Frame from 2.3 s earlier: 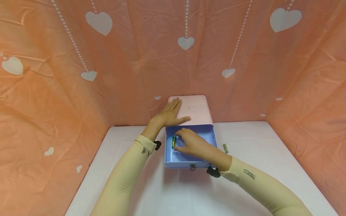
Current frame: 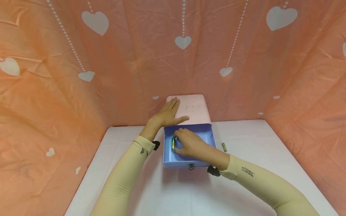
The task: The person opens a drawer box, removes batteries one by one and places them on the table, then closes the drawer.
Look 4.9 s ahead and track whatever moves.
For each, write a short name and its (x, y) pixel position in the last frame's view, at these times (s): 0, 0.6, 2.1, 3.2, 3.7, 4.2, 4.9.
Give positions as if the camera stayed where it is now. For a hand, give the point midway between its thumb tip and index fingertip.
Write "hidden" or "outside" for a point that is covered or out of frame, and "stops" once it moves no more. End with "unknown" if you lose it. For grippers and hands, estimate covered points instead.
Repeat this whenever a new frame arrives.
green and gold battery: (174, 143) (177, 140) (207, 131) (226, 133) (227, 139) (229, 142) (228, 146)
right hand: (172, 145) (176, 142) (206, 133) (225, 136) (226, 141) (227, 143) (227, 147)

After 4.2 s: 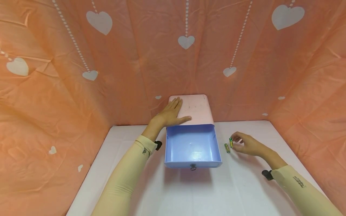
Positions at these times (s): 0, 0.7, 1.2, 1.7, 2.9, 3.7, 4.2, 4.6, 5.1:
right hand: (230, 144) (230, 148) (229, 149) (228, 150) (227, 143) (221, 141) (217, 149) (213, 159) (211, 167)

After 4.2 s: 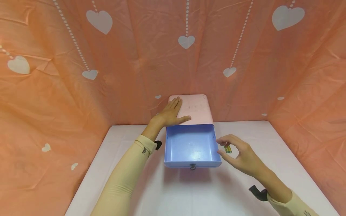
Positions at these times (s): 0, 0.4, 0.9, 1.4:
right hand: (216, 149) (212, 158) (210, 167) (202, 177)

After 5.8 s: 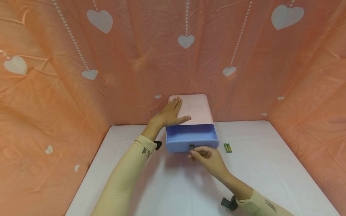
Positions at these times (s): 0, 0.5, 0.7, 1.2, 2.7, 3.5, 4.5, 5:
blue plastic drawer: (192, 139) (191, 136) (191, 135) (190, 133) (190, 129) stops
right hand: (189, 154) (187, 148) (187, 146) (187, 141) (186, 134) (186, 135) (192, 145) (190, 146)

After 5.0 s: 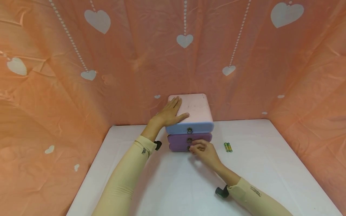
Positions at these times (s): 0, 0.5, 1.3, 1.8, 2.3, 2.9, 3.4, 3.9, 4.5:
purple plastic drawer: (189, 139) (189, 138) (189, 139) (189, 142) (190, 143) (190, 145) (190, 146) (191, 148) (191, 150)
right hand: (189, 146) (188, 144) (187, 145) (187, 148) (188, 151) (189, 156) (189, 159) (189, 163) (190, 168)

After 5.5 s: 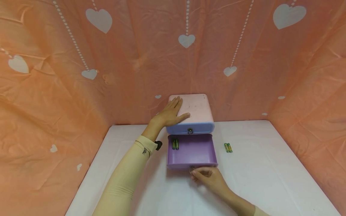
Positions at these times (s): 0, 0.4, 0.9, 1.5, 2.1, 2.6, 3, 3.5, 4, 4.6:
right hand: (190, 174) (191, 176) (191, 180) (191, 182) (191, 182) (192, 182) (192, 184) (190, 186) (188, 187) (184, 175)

